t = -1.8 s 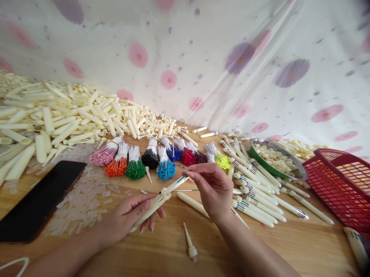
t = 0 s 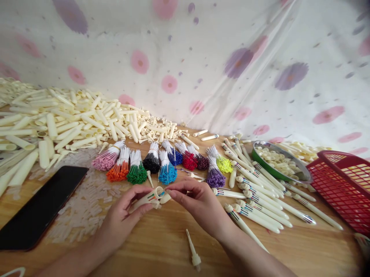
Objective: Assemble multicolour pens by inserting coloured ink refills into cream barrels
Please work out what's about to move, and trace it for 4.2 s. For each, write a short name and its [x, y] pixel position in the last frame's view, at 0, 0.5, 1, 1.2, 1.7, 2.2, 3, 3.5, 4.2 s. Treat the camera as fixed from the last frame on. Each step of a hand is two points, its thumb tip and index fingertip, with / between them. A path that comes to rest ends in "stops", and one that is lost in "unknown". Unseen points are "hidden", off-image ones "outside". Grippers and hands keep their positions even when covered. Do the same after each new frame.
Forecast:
cream slotted pen barrel with refills: [148, 200] [150, 202] [154, 204] [151, 205] [147, 202] [153, 209] [159, 211] stops
teal tweezers: hidden hidden hidden hidden [215, 211] [205, 189] [189, 210] [184, 211] [182, 213]
left hand: [150, 203]/[152, 193] [151, 205]/[155, 196] [154, 211]/[159, 199] [152, 210]/[153, 202] [149, 205]/[147, 200] [150, 208]/[153, 205] [152, 213]/[162, 203] stops
right hand: [168, 192]/[163, 193] [166, 196]/[161, 197] [174, 196]/[168, 198] [177, 193]/[180, 200] [207, 196]/[212, 203] [209, 193]/[208, 193] [199, 211]/[202, 213] [190, 210]/[197, 213] [190, 209]/[195, 214]

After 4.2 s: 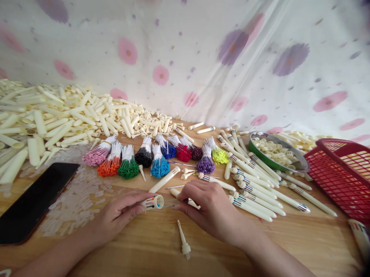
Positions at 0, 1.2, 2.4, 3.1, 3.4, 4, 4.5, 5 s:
cream slotted pen barrel with refills: [150, 203] [151, 211] [152, 213] [151, 222] [152, 222] [141, 197] [141, 195] [142, 192]
teal tweezers: [169, 205] [171, 209] [172, 212] [170, 220] [174, 222] [197, 204] stops
left hand: [142, 206]/[153, 195] [145, 211]/[156, 204] [143, 213]/[156, 205] [145, 222]/[155, 213] [145, 222]/[156, 214] [140, 200]/[146, 190] [141, 198]/[145, 187] [144, 189]/[148, 183]
right hand: [177, 201]/[183, 206] [180, 206]/[185, 219] [181, 207]/[187, 216] [183, 213]/[189, 228] [184, 215]/[190, 226] [182, 176]/[182, 168] [172, 157]/[166, 156] [193, 159]/[184, 147]

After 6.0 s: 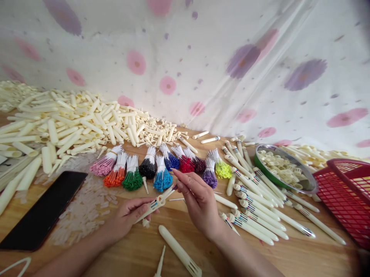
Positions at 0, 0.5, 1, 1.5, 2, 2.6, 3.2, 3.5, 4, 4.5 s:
teal tweezers: hidden hidden hidden hidden hidden [190, 201] [164, 209] stops
pink-tipped ink refill: [171, 190] [170, 190] [168, 190] [161, 197] [160, 194] hidden hidden hidden hidden hidden
left hand: [150, 206]/[158, 199] [150, 206]/[158, 200] [147, 204]/[156, 198] [149, 205]/[156, 197] [149, 205]/[155, 197] [148, 213]/[151, 208] [146, 207]/[150, 203] [146, 207]/[149, 203] [147, 213]/[153, 200] [148, 219]/[152, 207]
right hand: [181, 184]/[171, 170] [178, 184]/[169, 172] [178, 181]/[170, 171] [161, 196]/[163, 199] [166, 192]/[163, 196] [194, 205]/[193, 207] [172, 207]/[175, 216] [173, 206]/[174, 218] [171, 210]/[175, 220] [175, 204]/[178, 215]

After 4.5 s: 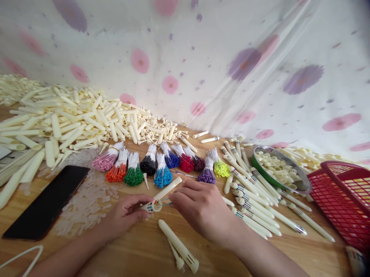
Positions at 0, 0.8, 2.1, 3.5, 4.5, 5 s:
cream slotted pen barrel with refills: [150, 206] [147, 205] [146, 202] [157, 183] [158, 187] [162, 183]
teal tweezers: [166, 202] hidden [202, 207] stops
left hand: [149, 213]/[152, 202] [145, 207]/[147, 203] [145, 206]/[143, 200] [157, 187]/[159, 181] [155, 187]/[162, 182] [156, 188]/[164, 177]
right hand: [176, 198]/[178, 209] [170, 220]/[161, 220] [183, 159]/[184, 156] [194, 175]/[196, 178] [212, 180]/[205, 179] [210, 182]/[202, 184]

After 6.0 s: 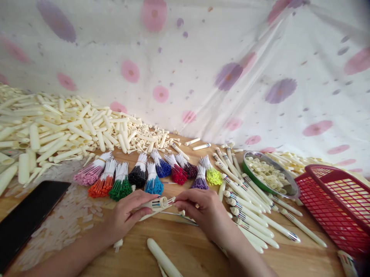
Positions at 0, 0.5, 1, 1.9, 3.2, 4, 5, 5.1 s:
cream slotted pen barrel with refills: [154, 203] [151, 202] [152, 201] [156, 208] [151, 196] [152, 197] [154, 204] [155, 206]
left hand: [149, 207]/[158, 196] [149, 205]/[155, 197] [149, 207]/[155, 198] [156, 214]/[162, 203] [153, 198]/[154, 191] [153, 199]/[156, 194] [152, 202]/[159, 199] [152, 204]/[159, 202]
right hand: [175, 202]/[173, 208] [172, 205]/[168, 204] [167, 202]/[167, 206] [171, 206]/[164, 211] [184, 184]/[180, 182] [186, 167]/[187, 164] [203, 191]/[201, 196] [201, 193]/[199, 197]

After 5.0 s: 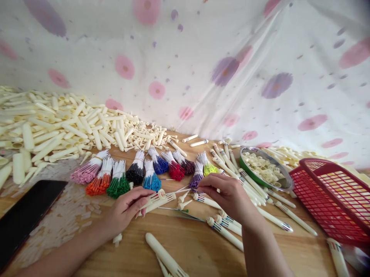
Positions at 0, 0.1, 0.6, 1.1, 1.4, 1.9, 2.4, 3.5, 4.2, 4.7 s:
cream slotted pen barrel with refills: [152, 200] [153, 202] [155, 205] [154, 205] [155, 203] [155, 204] [153, 203] [143, 190] [145, 197] [146, 196]
teal tweezers: [191, 215] [191, 215] [191, 215] [191, 215] hidden hidden hidden hidden hidden [182, 199]
dark-tipped ink refill: [183, 191] [182, 192] [178, 199] [175, 196] [168, 198] [167, 200] [165, 200] hidden hidden hidden
left hand: [150, 198]/[156, 195] [149, 200]/[157, 198] [150, 203]/[159, 201] [149, 203]/[160, 200] [147, 204]/[160, 197] [147, 203]/[160, 198] [145, 203]/[157, 197] [138, 192]/[142, 185] [140, 195]/[143, 193] [138, 195]/[144, 193]
right hand: [199, 186]/[198, 191] [197, 188]/[195, 192] [186, 196]/[183, 200] [178, 197]/[179, 203] [169, 198]/[168, 208] [169, 200]/[165, 204] [166, 207]/[161, 203] [181, 213]/[181, 213] [193, 207]/[188, 207] [182, 198]/[177, 196]

